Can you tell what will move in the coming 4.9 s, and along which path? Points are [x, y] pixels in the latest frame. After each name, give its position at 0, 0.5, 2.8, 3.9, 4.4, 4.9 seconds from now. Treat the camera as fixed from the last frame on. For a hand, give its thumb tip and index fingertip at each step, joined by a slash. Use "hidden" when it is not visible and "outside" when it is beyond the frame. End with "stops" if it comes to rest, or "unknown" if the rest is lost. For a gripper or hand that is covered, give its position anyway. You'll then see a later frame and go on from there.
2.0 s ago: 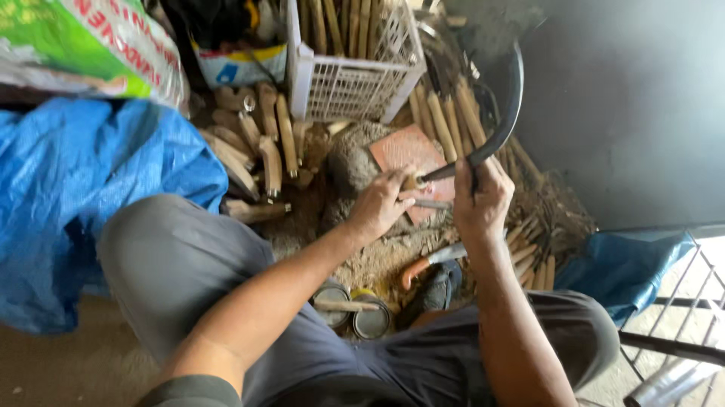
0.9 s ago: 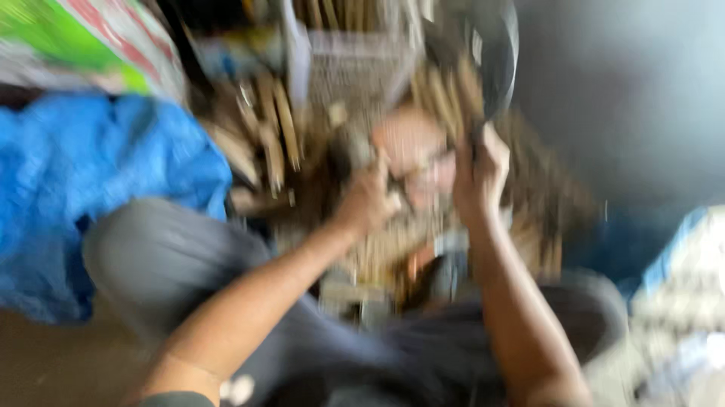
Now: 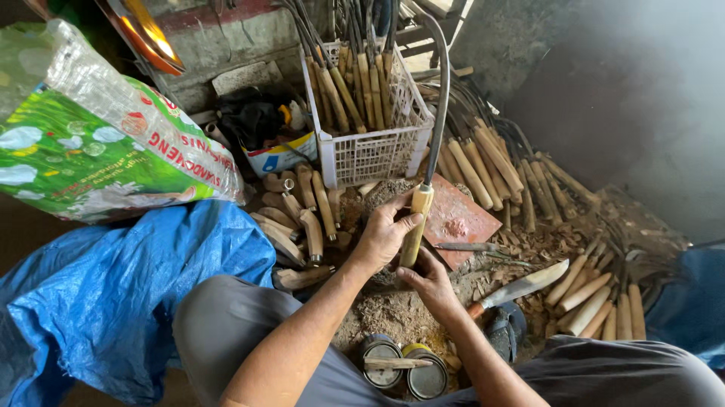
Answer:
curved sickle with wooden handle: [433, 158] [428, 158] hidden hidden [466, 219] [458, 196]
left hand: [421, 217]/[422, 191] [415, 213]/[418, 188] [556, 168]/[548, 108] [589, 173]/[597, 136] [428, 262]/[422, 230] [442, 254]/[438, 232]
right hand: [400, 271]/[405, 246] [394, 266]/[401, 240] [591, 162]/[588, 173] [612, 161]/[604, 165] [463, 216]/[465, 220] [459, 263]/[457, 238]

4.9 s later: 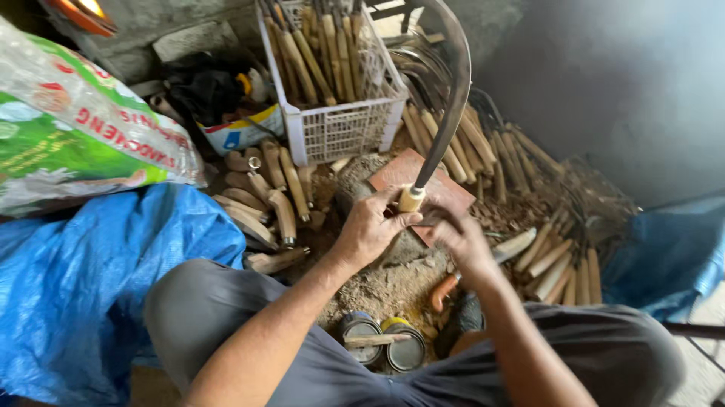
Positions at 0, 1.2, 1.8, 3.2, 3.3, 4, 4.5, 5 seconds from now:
curved sickle with wooden handle: [434, 156] [415, 167] [419, 170] [445, 184] [444, 187] [426, 156] [416, 159] [395, 162]
thin metal putty spatula: hidden hidden [452, 216] [434, 221] [431, 224] [440, 233] [473, 220] [452, 229]
left hand: [418, 218]/[414, 196] [397, 213]/[388, 195] [397, 207]/[386, 190] [412, 218]/[410, 190] [411, 219]/[409, 193] [411, 205]/[407, 185] [412, 206]/[406, 190] [400, 202]/[398, 178]
right hand: [436, 227]/[432, 201] [435, 230]/[434, 217] [450, 220]/[453, 212] [445, 226]/[444, 213] [443, 229]/[442, 216] [454, 241]/[455, 228] [477, 225]/[475, 210] [461, 234]/[455, 225]

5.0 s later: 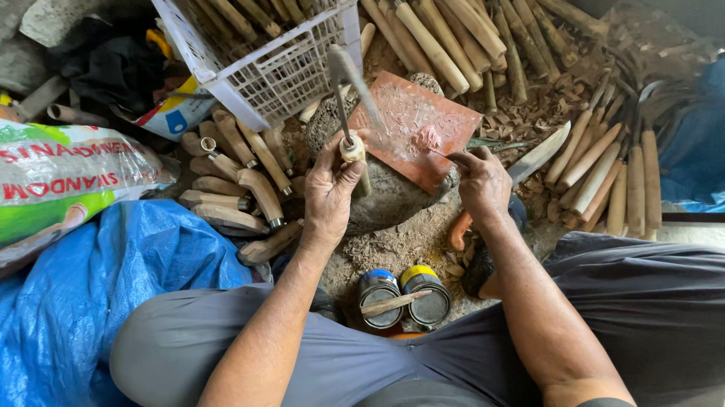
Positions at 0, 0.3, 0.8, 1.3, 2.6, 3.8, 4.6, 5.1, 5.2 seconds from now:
curved sickle with wooden handle: [342, 113] [336, 113] [332, 108] [377, 123] [353, 112] [421, 174] [400, 159] [387, 149] [387, 152]
thin metal putty spatula: [451, 158] [450, 160] [430, 150] [417, 163] [398, 205] hidden [422, 195] [404, 198] [403, 199]
left hand: [361, 165]/[352, 132] [358, 161]/[350, 128] [352, 164]/[352, 131] [377, 180]/[373, 145] [363, 170]/[355, 142] [385, 227]/[397, 191] [387, 216]/[381, 183] [388, 205]/[371, 178] [385, 206]/[368, 181]
right hand: [460, 165]/[451, 155] [463, 164]/[450, 158] [444, 164]/[434, 148] [432, 181]/[421, 160] [424, 225]/[405, 205] [466, 189]/[453, 176] [438, 211]/[425, 188] [419, 222]/[407, 200] [420, 225]/[408, 202]

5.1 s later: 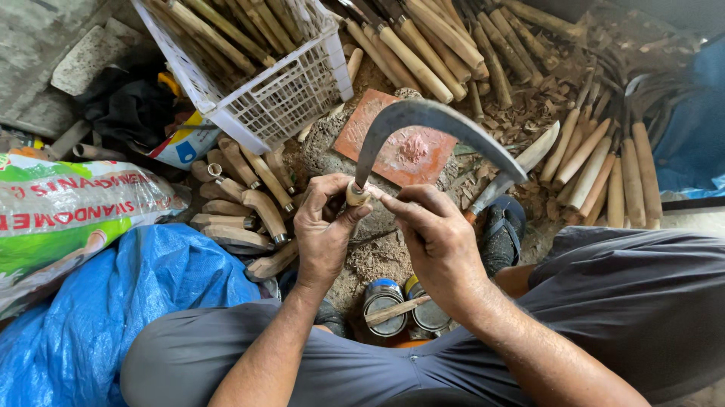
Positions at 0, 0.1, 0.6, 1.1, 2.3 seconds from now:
curved sickle with wooden handle: [367, 156] [368, 158] [326, 137] [380, 162] [355, 157]
thin metal putty spatula: [383, 198] [382, 199] [405, 198] [398, 205] [398, 204]
left hand: [372, 207]/[354, 184] [371, 209]/[353, 187] [346, 198]/[335, 166] [362, 214]/[360, 180] [362, 221]/[364, 187]
right hand: [399, 219]/[385, 199] [401, 222]/[386, 200] [419, 214]/[403, 190] [410, 217]/[399, 197] [416, 212]/[406, 197]

